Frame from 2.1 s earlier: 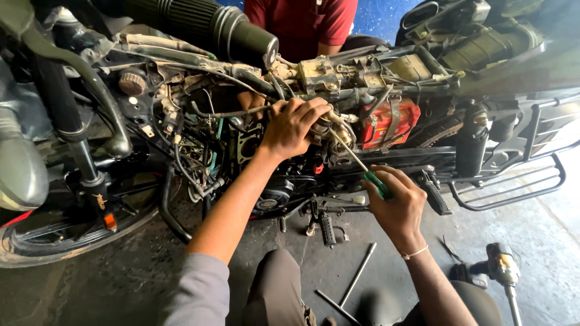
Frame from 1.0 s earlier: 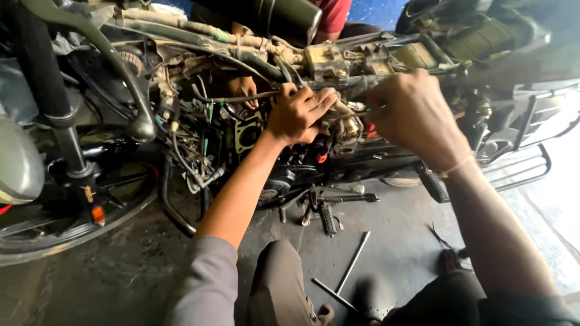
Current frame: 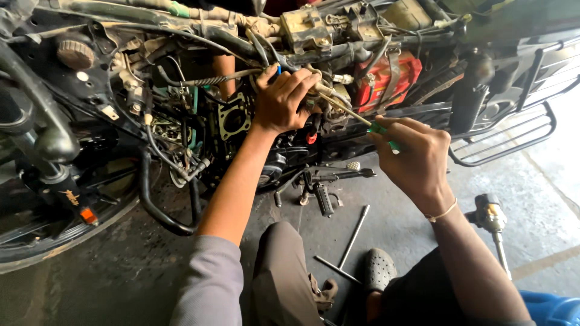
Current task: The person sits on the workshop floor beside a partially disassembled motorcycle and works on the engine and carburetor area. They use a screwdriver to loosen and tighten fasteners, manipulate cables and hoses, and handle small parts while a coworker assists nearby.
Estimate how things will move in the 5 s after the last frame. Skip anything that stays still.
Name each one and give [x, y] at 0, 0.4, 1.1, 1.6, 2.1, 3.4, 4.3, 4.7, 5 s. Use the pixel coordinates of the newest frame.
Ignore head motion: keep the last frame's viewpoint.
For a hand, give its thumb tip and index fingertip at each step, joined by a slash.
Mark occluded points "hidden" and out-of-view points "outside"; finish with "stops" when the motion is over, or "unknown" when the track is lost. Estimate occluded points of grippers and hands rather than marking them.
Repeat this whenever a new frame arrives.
green-handled screwdriver: [361, 120] [352, 96] [391, 104] [354, 134] [358, 135] [367, 140] [368, 136] [363, 135] [371, 129]
left hand: [325, 104]/[316, 75] [326, 101]/[313, 73] [318, 102]/[310, 79] [315, 101]/[310, 76] [301, 113]/[295, 108] [306, 104]/[292, 94] [298, 94]/[311, 82] [295, 95]/[310, 80] [295, 92]/[307, 78]
right hand: [375, 132]/[377, 131] [380, 92]/[367, 100] [384, 97]/[376, 103] [365, 148]/[369, 150] [369, 154]/[375, 158] [376, 156]/[383, 160] [376, 153]/[382, 157] [372, 152]/[379, 156] [379, 147]/[386, 154]

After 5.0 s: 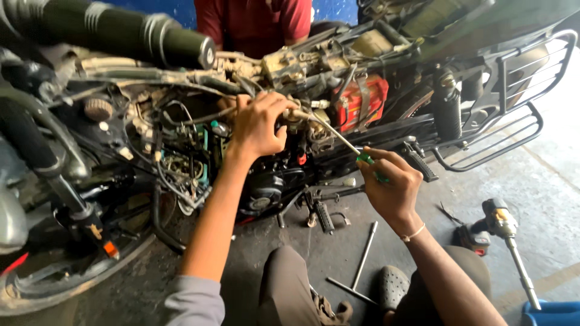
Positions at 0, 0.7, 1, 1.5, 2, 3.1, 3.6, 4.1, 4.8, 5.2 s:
green-handled screwdriver: [350, 146] [358, 148] [357, 150] [355, 151] [353, 151] [262, 315] [203, 280] [187, 228] [180, 254] [186, 258]
brown cloth rag: [332, 311] [332, 311] [332, 311] [332, 311] [332, 311] [332, 311] [332, 311] [332, 311] [329, 252] [329, 255]
left hand: [284, 122]/[292, 109] [292, 98]/[292, 100] [293, 98]/[294, 98] [294, 107]/[294, 100] [302, 106]/[290, 105] [224, 296]/[235, 311] [180, 275]/[179, 276] [181, 216]/[189, 226] [179, 232]/[181, 244] [184, 224]/[189, 237]
right hand: [359, 161]/[367, 167] [366, 162]/[373, 168] [366, 164]/[374, 170] [364, 164]/[372, 171] [363, 163]/[371, 168] outside/[301, 322] [340, 237]/[337, 241] [370, 263]/[370, 265] [336, 237]/[339, 238] [337, 270]/[347, 261]

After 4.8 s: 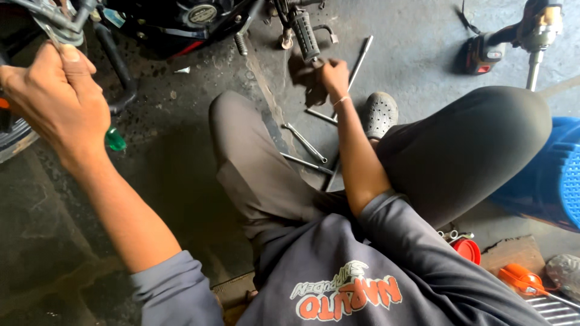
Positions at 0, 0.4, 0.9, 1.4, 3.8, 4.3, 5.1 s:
green-handled screwdriver: [91, 101] [99, 108] hidden hidden [159, 162] outside outside
brown cloth rag: [309, 79] [307, 83] [306, 84] [297, 66] [307, 77] stops
left hand: [67, 68]/[87, 85] [61, 53]/[89, 76] [87, 42]/[90, 53] [84, 26]/[82, 36] [4, 186]/[24, 164] outside outside
right hand: [317, 56]/[320, 57] [317, 96]/[328, 86] [328, 86]/[340, 75] [271, 65]/[271, 64] unknown

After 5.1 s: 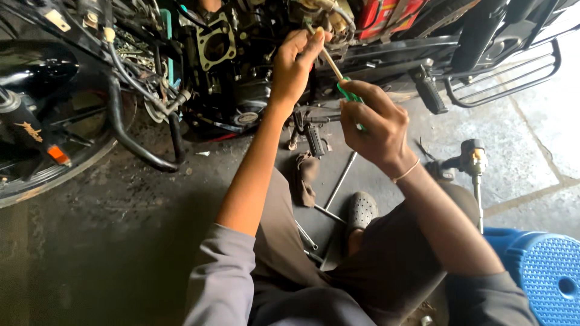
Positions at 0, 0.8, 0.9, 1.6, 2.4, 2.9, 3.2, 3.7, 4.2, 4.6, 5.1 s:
green-handled screwdriver: [337, 74] [305, 86] [305, 85] [315, 89] [296, 76] [291, 74] [286, 77] [272, 88] [275, 86] [283, 79] [295, 73]
left hand: [318, 33]/[328, 38] [299, 33]/[295, 22] [306, 36]/[297, 23] [300, 46]/[296, 27] [300, 39]/[298, 34] [310, 28]/outside [302, 28]/outside [298, 27]/outside [298, 24]/outside [296, 23]/outside [290, 24]/[289, 9]
right hand: [344, 101]/[345, 105] [298, 148]/[304, 143] [298, 145]/[303, 141] [311, 146]/[309, 140] [285, 84]/[285, 71] [296, 81]/[286, 96] [288, 86]/[277, 88] [272, 100]/[261, 95] [285, 96]/[270, 95] [293, 93]/[280, 103] [307, 90]/[292, 87]

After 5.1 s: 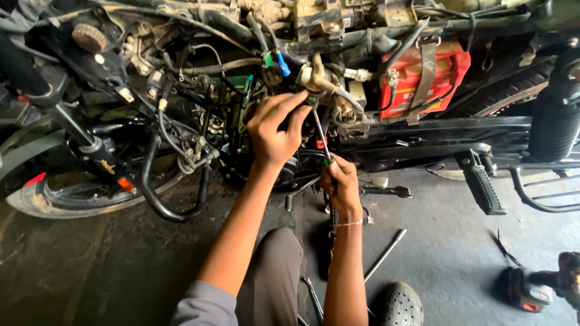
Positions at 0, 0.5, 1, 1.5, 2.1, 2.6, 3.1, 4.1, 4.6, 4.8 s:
green-handled screwdriver: [324, 145] [324, 143] [321, 139] [331, 147] [317, 175] [303, 165] [315, 183] stops
small green clip: [312, 101] [299, 100] [287, 98] [293, 139] [229, 254] hidden hidden hidden hidden [307, 104]
left hand: [305, 105]/[301, 93] [314, 99]/[311, 96] [294, 103]/[292, 90] [290, 145]/[286, 132] [241, 244]/[243, 232] [279, 242]/[288, 248] [429, 254]/[461, 253] [342, 246]/[350, 229] [304, 127]/[304, 121] [306, 102]/[306, 95]
right hand: [333, 163]/[321, 157] [332, 158]/[323, 161] [322, 152]/[311, 160] [338, 163]/[322, 163] [328, 186]/[320, 200] [328, 202]/[321, 198] [332, 208]/[326, 201] [328, 208]/[324, 196] [321, 198]/[330, 190] [321, 198]/[330, 192]

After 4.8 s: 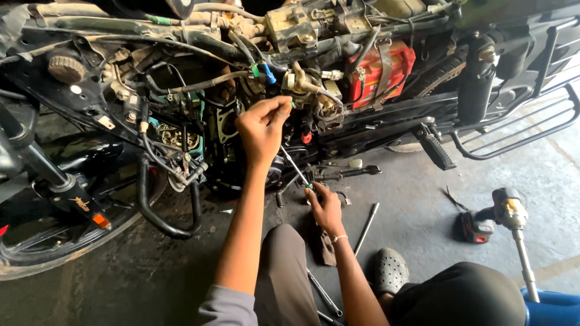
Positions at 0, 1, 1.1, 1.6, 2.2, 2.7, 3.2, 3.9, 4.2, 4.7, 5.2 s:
green-handled screwdriver: [300, 175] [300, 173] [300, 173] [300, 174] [301, 176] [300, 175] [301, 176] [301, 172] [299, 171] [309, 166] [305, 165]
left hand: [289, 104]/[288, 97] [296, 96]/[296, 95] [295, 95]/[294, 94] [293, 98]/[297, 94] [300, 111]/[297, 98] [292, 105]/[296, 100] [300, 105]/[295, 104] [235, 146]/[227, 136] [185, 156]/[180, 143] [171, 146]/[155, 132] [170, 146]/[155, 146]
right hand: [307, 190]/[312, 183] [306, 189]/[311, 182] [306, 189]/[312, 183] [305, 188]/[311, 182] [305, 188]/[311, 181] [305, 189]/[311, 183] [304, 187]/[311, 180] [303, 186]/[310, 178] [302, 185]/[310, 177] [311, 178]/[320, 173] [312, 176]/[313, 175]

